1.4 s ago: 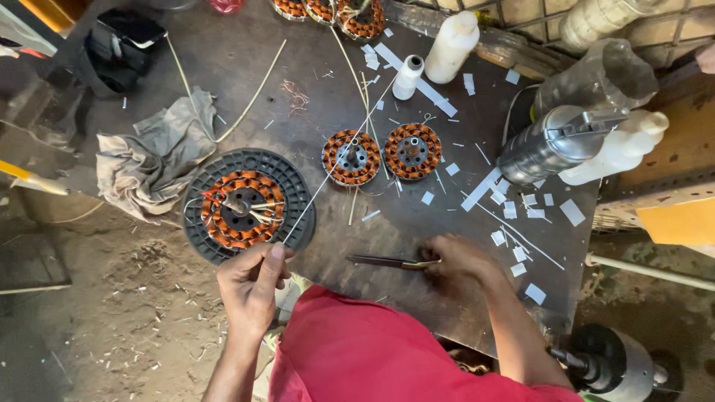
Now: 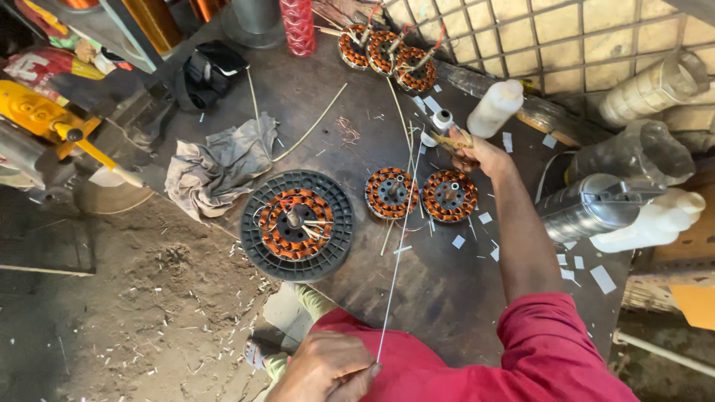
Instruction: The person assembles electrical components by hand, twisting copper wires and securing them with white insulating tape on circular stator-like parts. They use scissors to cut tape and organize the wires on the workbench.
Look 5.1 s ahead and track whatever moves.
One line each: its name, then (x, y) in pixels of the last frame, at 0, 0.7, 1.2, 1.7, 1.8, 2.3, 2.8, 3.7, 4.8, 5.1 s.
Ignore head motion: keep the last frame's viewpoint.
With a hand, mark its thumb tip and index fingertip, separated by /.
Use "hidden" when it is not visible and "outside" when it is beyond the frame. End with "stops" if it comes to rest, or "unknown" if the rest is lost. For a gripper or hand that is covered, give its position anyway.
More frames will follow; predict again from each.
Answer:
brass-handled scissors: (445, 141) (465, 162) (446, 273) (436, 269) stops
length of white thread: (397, 262) (353, 289) (344, 267) (362, 234) (360, 231) (344, 234) (339, 234) hidden hidden hidden
left hand: (371, 373)/(355, 373) (297, 394)/(283, 393) (297, 372)/(292, 368) (328, 299)/(329, 294) (320, 293)/(321, 289) (307, 277)/(269, 254) (301, 275)/(255, 207) (301, 274)/(267, 228) (305, 277)/(287, 250) (303, 276)/(285, 248)
right hand: (452, 128)/(452, 151) (476, 180)/(483, 179) (471, 294)/(463, 280) (337, 318)/(318, 275) (324, 305)/(309, 271) (332, 213)/(328, 208) (315, 219)/(312, 216) (320, 227)/(330, 223) (313, 233)/(308, 223) (313, 233)/(315, 226)

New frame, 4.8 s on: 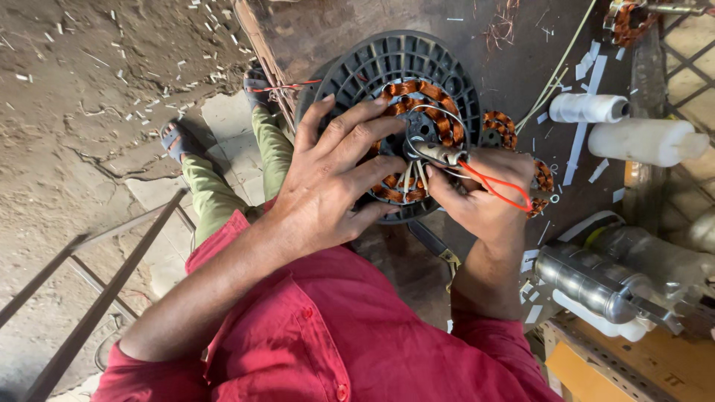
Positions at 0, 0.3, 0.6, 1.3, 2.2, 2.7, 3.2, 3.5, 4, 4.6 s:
copper-wound stator with white sleeves and red wire loop: (411, 140) (411, 135) (424, 145) (450, 162) (423, 145) (417, 134) (422, 139) (432, 140) (440, 147) (439, 149)
left hand: (386, 213)/(398, 171) (387, 212)/(398, 168) (403, 217)/(433, 180) (411, 216)/(452, 175) (409, 206)/(409, 164) (407, 201)/(411, 160) (401, 183)/(413, 164) (415, 182)/(416, 159) (402, 165)/(426, 108) (405, 171)/(420, 137)
right hand: (433, 169)/(439, 154) (430, 167)/(446, 166) (448, 179)/(454, 164) (463, 175)/(470, 164) (444, 167)/(446, 157) (437, 169)/(441, 156) (433, 178)/(443, 166) (434, 179)/(446, 168) (436, 181)/(444, 171) (438, 176)/(446, 175)

